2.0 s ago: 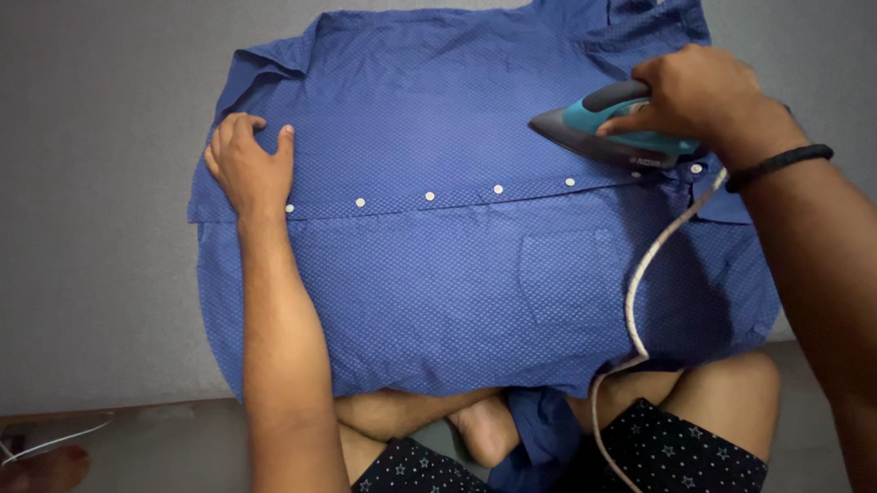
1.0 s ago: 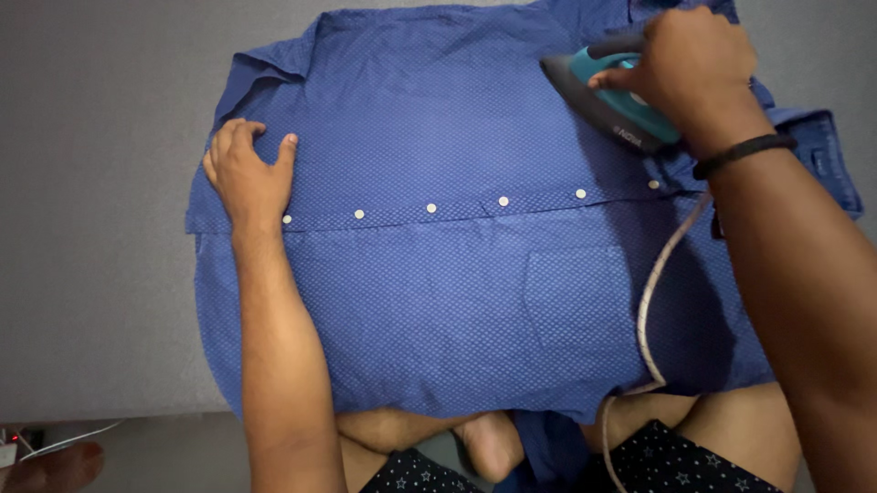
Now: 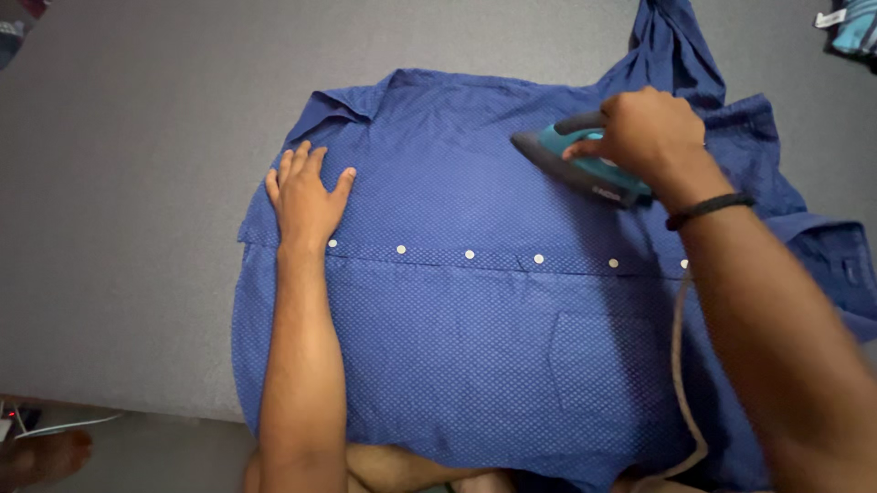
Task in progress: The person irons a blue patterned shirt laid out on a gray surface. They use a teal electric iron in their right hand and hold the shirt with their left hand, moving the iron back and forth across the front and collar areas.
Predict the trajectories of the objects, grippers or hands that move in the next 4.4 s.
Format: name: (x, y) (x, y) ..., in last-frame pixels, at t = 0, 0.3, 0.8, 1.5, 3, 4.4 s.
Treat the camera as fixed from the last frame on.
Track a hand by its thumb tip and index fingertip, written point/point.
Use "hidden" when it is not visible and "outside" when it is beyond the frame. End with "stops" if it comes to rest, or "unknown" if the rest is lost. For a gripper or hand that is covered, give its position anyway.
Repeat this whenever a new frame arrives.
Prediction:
teal electric iron: (589, 157) (573, 139) (557, 126) (500, 117) (424, 143) (492, 170)
left hand: (350, 173)/(320, 149) (350, 173)/(318, 149) (347, 174)/(303, 151) (341, 175)/(293, 153) (338, 161)/(294, 154) (401, 196)/(397, 157)
right hand: (569, 159)/(608, 131) (553, 139)/(570, 108) (541, 131)/(579, 98) (482, 121)/(516, 85) (409, 151)/(428, 114) (478, 177)/(508, 139)

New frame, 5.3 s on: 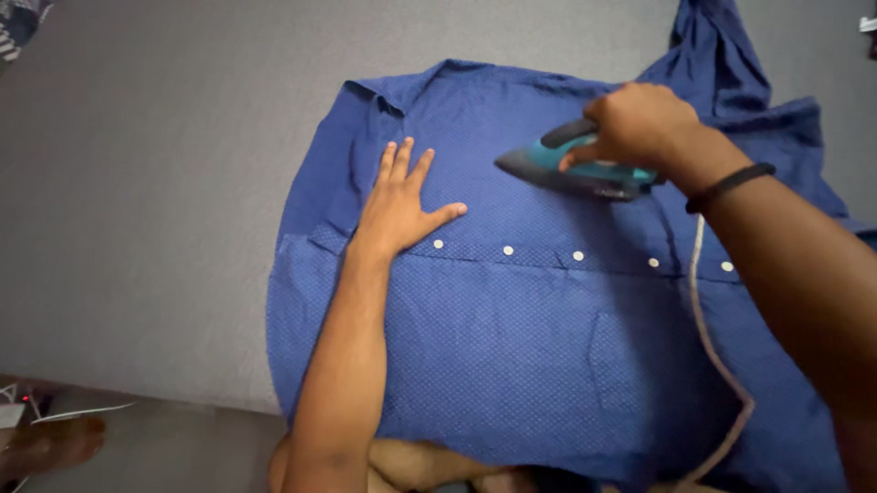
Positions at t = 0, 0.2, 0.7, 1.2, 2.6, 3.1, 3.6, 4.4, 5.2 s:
teal electric iron: (578, 164) (601, 202) (639, 211) (672, 144) (612, 205) (517, 217) (489, 196) (480, 160) (523, 139)
left hand: (462, 213)/(425, 150) (463, 206)/(418, 145) (457, 199)/(409, 144) (462, 200)/(415, 144) (458, 198)/(417, 143) (424, 164)/(420, 148) (430, 167)/(419, 149) (445, 191)/(400, 139) (441, 189)/(402, 145)
right hand: (567, 173)/(592, 133) (594, 213)/(621, 173) (632, 219)/(661, 179) (657, 132)/(705, 104) (599, 217)/(631, 176) (499, 227)/(522, 184) (472, 205)/(499, 169) (465, 167)/(493, 128) (509, 122)/(534, 96)

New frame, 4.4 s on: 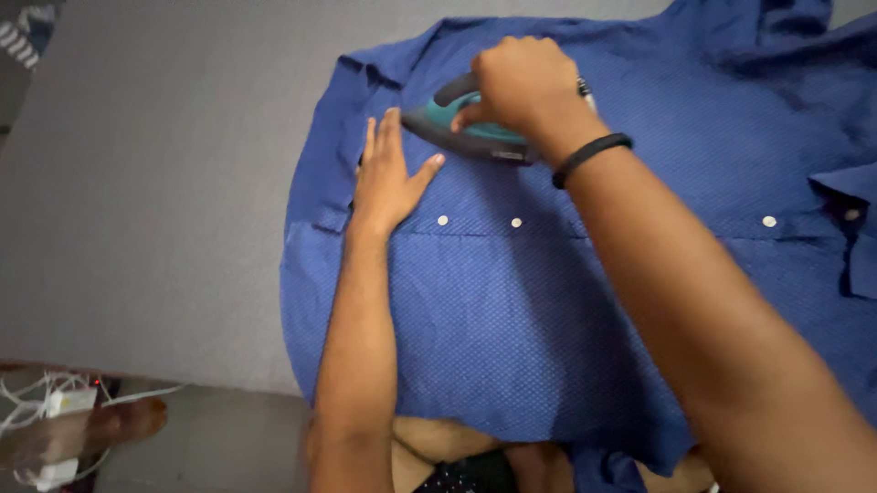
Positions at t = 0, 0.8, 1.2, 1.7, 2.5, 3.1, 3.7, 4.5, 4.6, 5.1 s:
teal electric iron: (474, 125) (520, 98) (596, 96) (630, 104) (610, 177) (628, 156) (728, 134) (730, 115) (732, 113) (682, 162)
left hand: (442, 162)/(391, 111) (438, 160)/(394, 118) (438, 160)/(395, 117) (439, 159)/(396, 118) (442, 156)/(401, 114) (446, 152)/(405, 114) stops
right hand: (459, 134)/(486, 88) (504, 80)/(528, 49) (575, 81)/(629, 50) (611, 93)/(634, 58) (599, 190)/(628, 139) (614, 163)/(646, 119) (709, 141)/(761, 99) (707, 119)/(766, 80) (708, 119)/(764, 74) (684, 181)/(744, 142)

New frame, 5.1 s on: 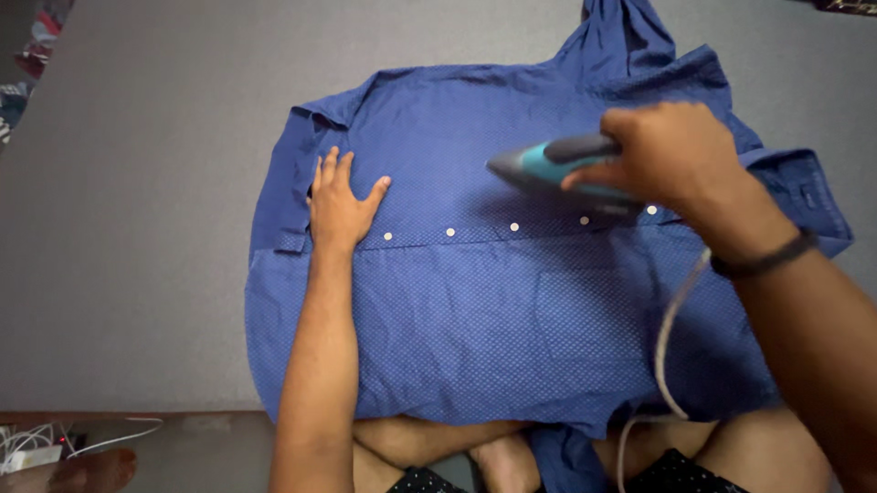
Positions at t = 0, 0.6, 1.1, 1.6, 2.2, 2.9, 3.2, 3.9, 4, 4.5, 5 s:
teal electric iron: (569, 173) (564, 283) (520, 315) (483, 308) (490, 312) (490, 309) (489, 310) (484, 307) (477, 305) (493, 301) (470, 300)
left hand: (388, 184)/(347, 154) (416, 220)/(401, 201) (415, 261)/(374, 231) (407, 256)/(366, 230) (411, 261)/(367, 236) (412, 259)/(368, 236) (413, 260)/(369, 237) (402, 261)/(369, 242) (398, 261)/(371, 243) (399, 261)/(369, 242) (389, 263)/(367, 244)
right hand: (570, 188)/(613, 153) (552, 289)/(593, 254) (503, 318)/(529, 274) (464, 312)/(497, 270) (471, 312)/(507, 274) (471, 314)/(514, 272) (470, 313)/(510, 268) (467, 311)/(507, 270) (462, 313)/(497, 269) (477, 308)/(505, 266) (461, 305)/(489, 264)

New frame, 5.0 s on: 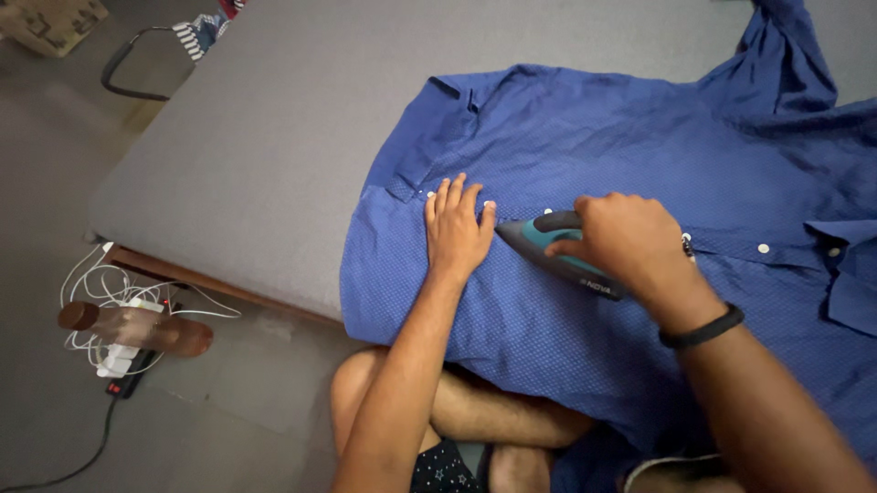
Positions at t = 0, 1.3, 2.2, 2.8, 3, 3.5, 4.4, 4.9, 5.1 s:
teal electric iron: (562, 252) (645, 287) (601, 246) (595, 230) (595, 234) (607, 252) (685, 284) (659, 229) (668, 267)
left hand: (491, 207)/(476, 186) (496, 207)/(474, 184) (507, 135)/(496, 107) (449, 78)/(426, 54) (492, 102)/(479, 68) (516, 183)/(482, 143) (520, 161)/(487, 126) (509, 150)/(482, 129) (511, 147)/(482, 126)
right hand: (553, 253)/(590, 226) (641, 266)/(634, 209) (604, 210)/(607, 200) (596, 204)/(604, 191) (595, 204)/(608, 195) (628, 224)/(613, 201) (696, 268)/(705, 220) (689, 204)/(674, 179) (703, 245)/(690, 220)

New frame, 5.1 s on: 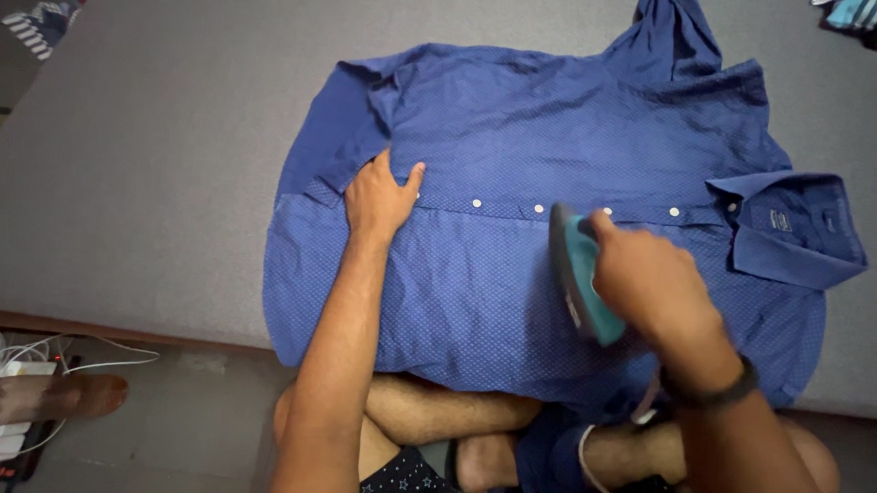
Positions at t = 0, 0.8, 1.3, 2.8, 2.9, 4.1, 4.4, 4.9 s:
teal electric iron: (586, 277) (668, 243) (651, 241) (641, 244) (644, 245) (573, 140) (558, 135) (551, 138)
left hand: (421, 167)/(388, 146) (425, 162)/(385, 140) (385, 117)/(346, 82) (440, 149)/(406, 112) (410, 140)/(375, 104) (415, 155)/(414, 124) (389, 103)/(354, 77) (411, 171)/(392, 139)
right hand: (614, 252)/(601, 226) (696, 215)/(682, 185) (685, 218)/(677, 195) (667, 219)/(660, 196) (661, 221)/(669, 204) (562, 110)/(589, 95) (547, 115)/(580, 96) (536, 129)/(552, 102)

